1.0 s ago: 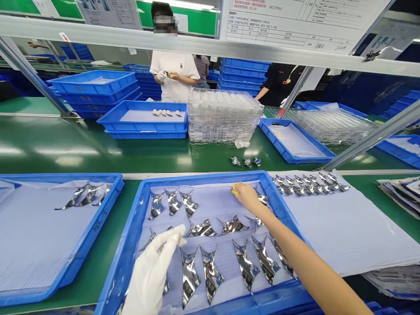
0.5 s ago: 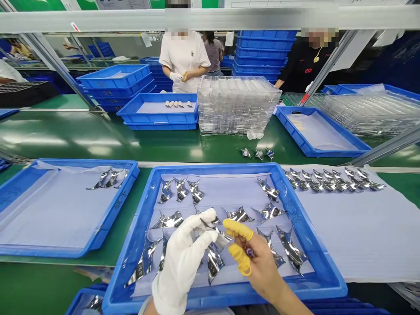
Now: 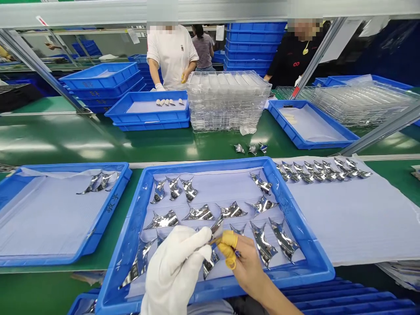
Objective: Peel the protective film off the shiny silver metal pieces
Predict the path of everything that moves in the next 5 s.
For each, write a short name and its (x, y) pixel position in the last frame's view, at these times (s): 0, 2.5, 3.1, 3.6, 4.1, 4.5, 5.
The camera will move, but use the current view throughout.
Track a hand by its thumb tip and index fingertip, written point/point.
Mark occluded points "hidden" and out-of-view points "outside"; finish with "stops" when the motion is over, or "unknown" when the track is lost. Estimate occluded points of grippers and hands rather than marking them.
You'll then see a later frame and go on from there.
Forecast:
shiny silver metal piece: (215, 231) (300, 199) stops
shiny silver metal piece: (261, 184) (257, 173) (215, 219) (201, 243) (208, 236) (226, 241) (324, 190)
left hand: (197, 251)/(204, 233) (217, 229)/(213, 221) (209, 226)/(204, 205) (192, 231)/(190, 217) (194, 262)/(202, 241) (191, 234)/(191, 221) unknown
right hand: (221, 244)/(219, 258) (252, 177)/(254, 172) (224, 220)/(217, 222) (214, 258)/(207, 262) (216, 246)/(214, 262) (232, 244)/(237, 254) (317, 199)/(321, 197)

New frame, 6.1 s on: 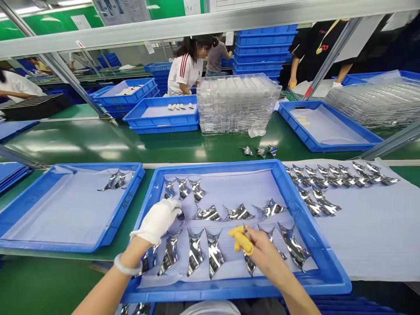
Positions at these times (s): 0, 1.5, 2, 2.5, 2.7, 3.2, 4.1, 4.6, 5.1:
shiny silver metal piece: (178, 214) (209, 235) (216, 240) (210, 251) (210, 256) (211, 263) (211, 260) (213, 264) (216, 259)
left hand: (182, 208)/(181, 209) (200, 230)/(199, 217) (198, 250)/(205, 240) (195, 233)/(192, 225) (198, 226)/(193, 221) (203, 227)/(198, 227) (205, 222)/(200, 216) unknown
right hand: (235, 236)/(238, 250) (232, 258)/(220, 273) (225, 249)/(220, 266) (219, 259)/(227, 278) (220, 261)/(226, 278) (221, 248)/(224, 260) (224, 257)/(225, 267) (218, 243)/(229, 260) (219, 266)/(233, 270)

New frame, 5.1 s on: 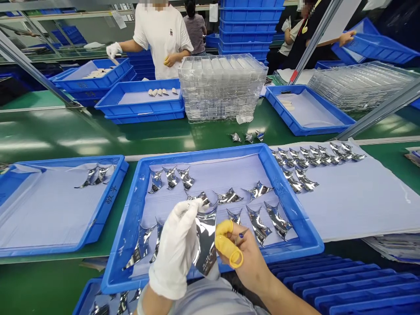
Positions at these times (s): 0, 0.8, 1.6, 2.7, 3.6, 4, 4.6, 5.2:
shiny silver metal piece: (205, 240) (200, 232) (204, 232) (202, 172) stops
shiny silver metal piece: (199, 199) (199, 199) (199, 199) hidden (205, 231) (203, 223) (202, 227) (203, 236)
left hand: (196, 206)/(192, 205) (179, 217)/(187, 214) (195, 206)/(199, 208) unknown
right hand: (207, 245)/(221, 247) (212, 253)/(210, 265) (214, 219)/(222, 238) (229, 205)/(227, 221) (208, 218)/(204, 235) (205, 234)/(216, 242) (214, 246)/(204, 249) (209, 238)/(217, 247)

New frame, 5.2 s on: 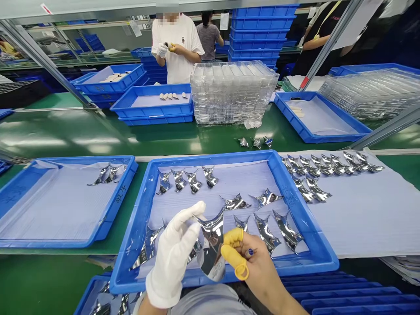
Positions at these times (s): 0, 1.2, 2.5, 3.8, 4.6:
shiny silver metal piece: (212, 243) (221, 236) (211, 252) (216, 254) (215, 242)
left hand: (196, 222)/(197, 207) (203, 249)/(211, 235) (201, 213)/(196, 209) unknown
right hand: (219, 246)/(228, 256) (227, 246)/(219, 255) (224, 245)/(227, 250) (218, 247)/(229, 254) (222, 251)/(228, 268)

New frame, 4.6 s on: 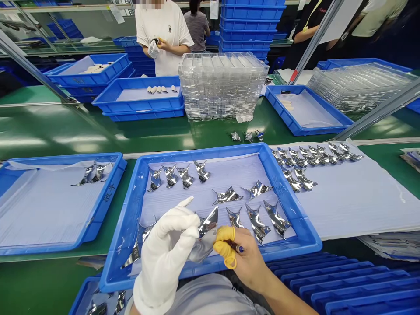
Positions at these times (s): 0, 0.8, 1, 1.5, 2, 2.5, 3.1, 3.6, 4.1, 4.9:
shiny silver metal piece: (205, 233) (213, 220) (210, 220) (207, 227) (204, 219) (205, 216) (203, 218) (207, 218) (208, 224) (190, 252)
left hand: (191, 230)/(190, 229) (208, 218)/(205, 220) (207, 220)/(202, 225) (205, 219)/(201, 224) (201, 221)/(203, 218) (200, 222)/(202, 219) (200, 221)/(201, 219) (207, 222)/(204, 224) (206, 223)/(204, 231) (168, 259)/(172, 252)
right hand: (212, 241)/(219, 257) (219, 225)/(220, 237) (222, 221)/(216, 227) (232, 230)/(216, 216) (227, 226)/(216, 233) (228, 222)/(218, 237) (228, 220)/(214, 226) (228, 216)/(218, 224) (216, 229)/(214, 240) (206, 259)/(201, 279)

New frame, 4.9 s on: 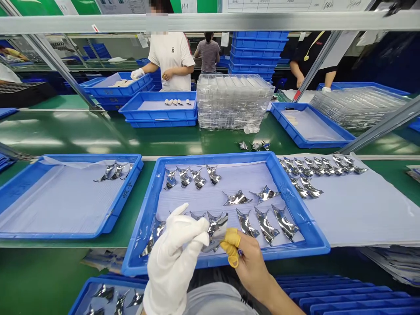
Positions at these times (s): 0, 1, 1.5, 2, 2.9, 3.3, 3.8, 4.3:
shiny silver metal piece: (215, 231) (189, 247) (182, 258) (184, 255) (172, 212) (222, 170) (219, 171) (219, 171)
shiny silver metal piece: (237, 199) (237, 199) (237, 199) (237, 199) (237, 199) (237, 199) (229, 198) (196, 223)
left hand: (197, 235)/(204, 226) (189, 219)/(184, 209) unknown
right hand: (227, 241)/(223, 257) (206, 245)/(208, 251) (193, 236)/(202, 251) (190, 250)/(201, 260) (181, 223)/(190, 240) (229, 179)/(229, 180) (221, 194)/(226, 193) (183, 209)/(196, 221)

